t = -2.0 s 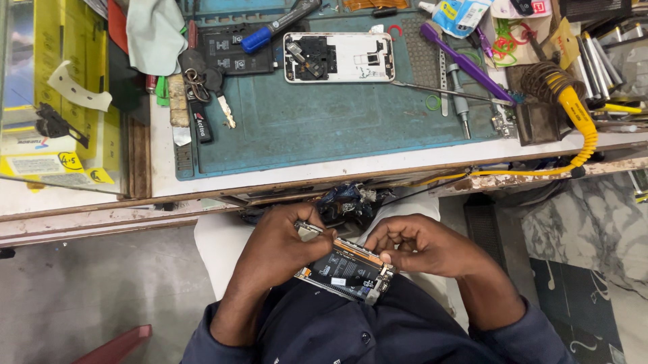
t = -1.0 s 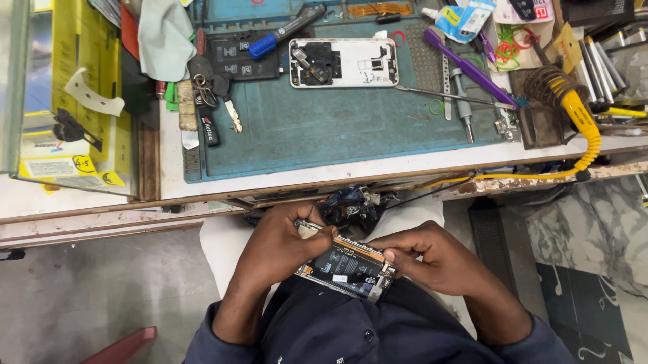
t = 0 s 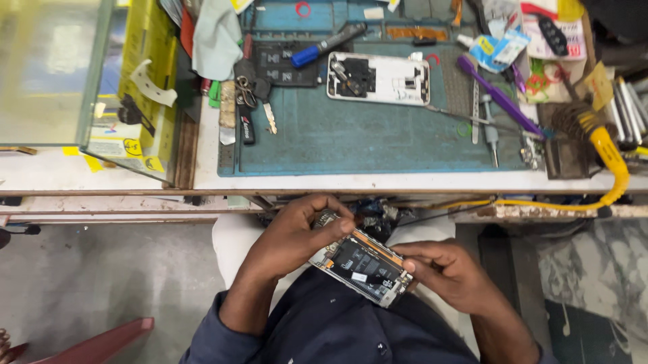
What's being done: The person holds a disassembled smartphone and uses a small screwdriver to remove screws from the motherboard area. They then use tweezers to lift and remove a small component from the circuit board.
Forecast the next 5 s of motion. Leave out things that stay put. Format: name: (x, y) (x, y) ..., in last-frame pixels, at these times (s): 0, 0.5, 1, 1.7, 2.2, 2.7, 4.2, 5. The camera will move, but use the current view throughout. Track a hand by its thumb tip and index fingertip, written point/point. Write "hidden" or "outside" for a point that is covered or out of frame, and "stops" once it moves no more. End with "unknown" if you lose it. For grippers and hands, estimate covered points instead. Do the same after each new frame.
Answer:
disassembled smartphone with exposed battery and motherboard: (359, 261) (356, 229) (356, 237) (367, 252) (370, 255) stops
left hand: (351, 226)/(349, 221) (364, 244)/(368, 227) (357, 238)/(363, 228) (371, 255)/(375, 237) (379, 257)/(380, 238) (378, 259)/(381, 241) (386, 263)/(387, 249) (387, 263)/(387, 248)
right hand: (407, 267)/(388, 255) (405, 250)/(391, 233) (400, 264)/(387, 248) (386, 234)/(384, 218) (385, 234)/(385, 226) (388, 239)/(388, 225) (387, 249)/(391, 231) (390, 243)/(392, 226)

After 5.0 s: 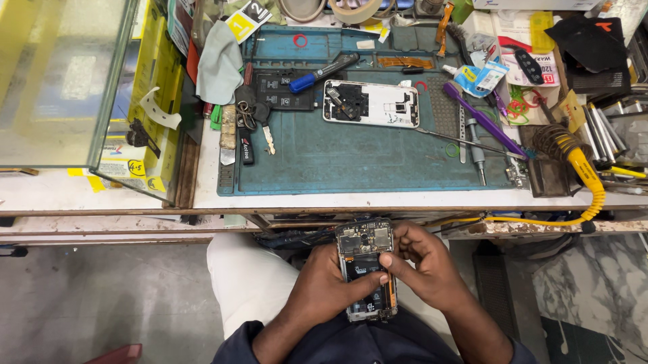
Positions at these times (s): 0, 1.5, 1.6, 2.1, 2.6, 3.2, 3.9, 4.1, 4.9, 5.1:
left hand: (381, 278)/(381, 264) (364, 266)/(372, 243) (360, 257)/(370, 242) (359, 253)/(371, 245) (358, 252)/(371, 245) (362, 254)/(370, 248) (356, 251)/(369, 244) (354, 249)/(369, 244) (363, 252)/(371, 246) (363, 254)/(371, 247)

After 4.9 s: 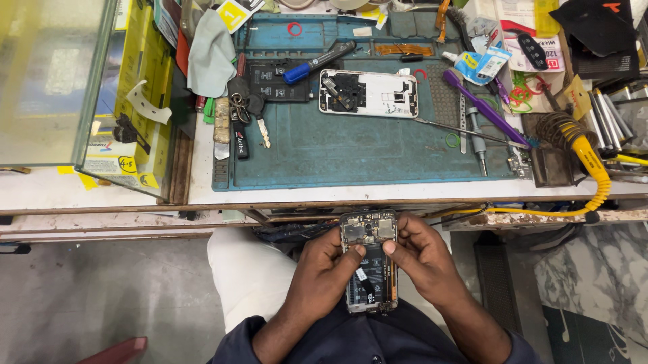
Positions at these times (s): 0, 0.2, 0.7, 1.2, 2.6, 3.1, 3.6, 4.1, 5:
disassembled smartphone with exposed battery and motherboard: (370, 262) (369, 262) (369, 262) (368, 261) (365, 263) (352, 263) (357, 269) (358, 267) (356, 263)
purple toothbrush: (487, 110) (487, 110) (487, 110) (487, 110) (491, 106) (486, 115) (415, 243) (468, 230) (500, 96)
left hand: (361, 247)/(370, 241) (362, 249)/(370, 242) (360, 249)/(371, 243) (359, 253)/(370, 238) (362, 245)/(370, 237) (351, 242)/(357, 232) (359, 250)/(363, 235) stops
right hand: (387, 244)/(385, 238) (383, 247)/(380, 235) (381, 248)/(378, 231) (379, 249)/(380, 237) (510, 119)/(514, 100) (502, 134)/(494, 118) (432, 258)/(431, 241) (466, 240)/(474, 224) (520, 114)/(505, 109)

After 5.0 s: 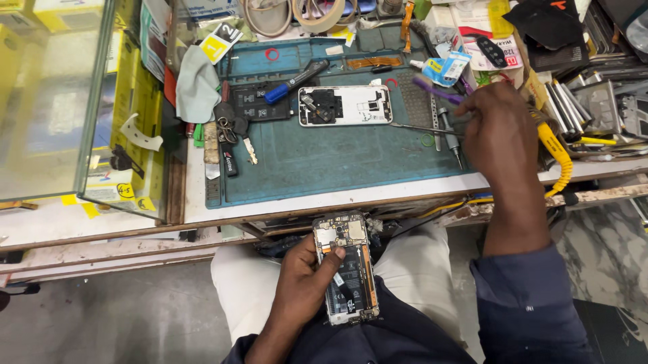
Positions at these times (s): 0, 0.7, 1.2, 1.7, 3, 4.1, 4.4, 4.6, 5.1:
left hand: (341, 250)/(348, 242) (346, 255)/(351, 242) (346, 253)/(353, 247) (351, 258)/(356, 245) (349, 255)/(356, 244) (353, 258)/(358, 247) (352, 256)/(358, 244) (352, 256)/(358, 246) (340, 246)/(355, 243)
right hand: (480, 113)/(465, 110) (379, 237)/(381, 212) (362, 256)/(358, 215) (367, 253)/(357, 231) (371, 254)/(360, 226) (365, 253)/(360, 233) (369, 254)/(362, 230) (364, 252)/(360, 232) (368, 243)/(355, 232)

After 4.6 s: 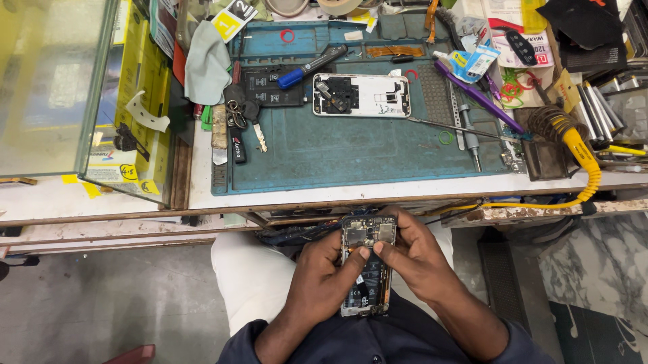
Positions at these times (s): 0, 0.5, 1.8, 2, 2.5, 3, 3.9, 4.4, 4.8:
disassembled smartphone with exposed battery and motherboard: (368, 265) (363, 264) (353, 256) (354, 251) (356, 254) (364, 259) (352, 286) (354, 294) (365, 272)
left hand: (365, 249)/(370, 239) (352, 237)/(367, 236) (337, 227)/(353, 234) (330, 226)/(348, 227) (330, 227)/(340, 243) (314, 251)/(333, 203) (316, 301)/(339, 218) (330, 316)/(356, 242) (329, 324)/(333, 196)
right hand: (375, 246)/(372, 225) (380, 236)/(367, 224) (371, 251)/(364, 228) (367, 252)/(358, 234) (371, 248)/(359, 237) (384, 249)/(361, 239) (370, 278)/(349, 269) (364, 290)/(354, 283) (381, 269)/(356, 255)

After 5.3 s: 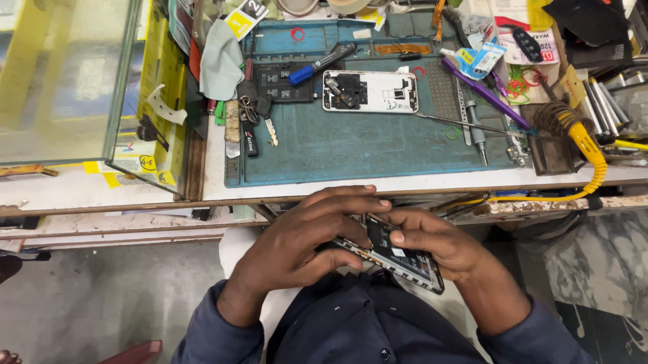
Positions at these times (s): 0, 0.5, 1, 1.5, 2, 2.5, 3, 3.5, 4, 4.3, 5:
disassembled smartphone with exposed battery and motherboard: (387, 251) (374, 205) (358, 165) (351, 162) (347, 156) (345, 154) (343, 155) (345, 153) (352, 159) (355, 160) (356, 155)
left hand: (365, 274)/(365, 244) (349, 213)/(338, 198) (337, 174)/(326, 164) (338, 190)/(302, 101) (324, 161)/(310, 117) (322, 161)/(319, 122) (320, 152)/(312, 122) (339, 181)/(310, 109) (369, 182)/(330, 144) (372, 181)/(333, 152) (341, 123)/(353, 103)
right hand: (394, 235)/(370, 233) (372, 179)/(354, 189) (372, 188)/(348, 148) (368, 196)/(349, 132) (359, 189)/(348, 126) (355, 189)/(348, 128) (342, 183)/(334, 158) (350, 177)/(342, 152) (348, 181)/(344, 152) (353, 177)/(352, 148) (369, 166)/(359, 148)

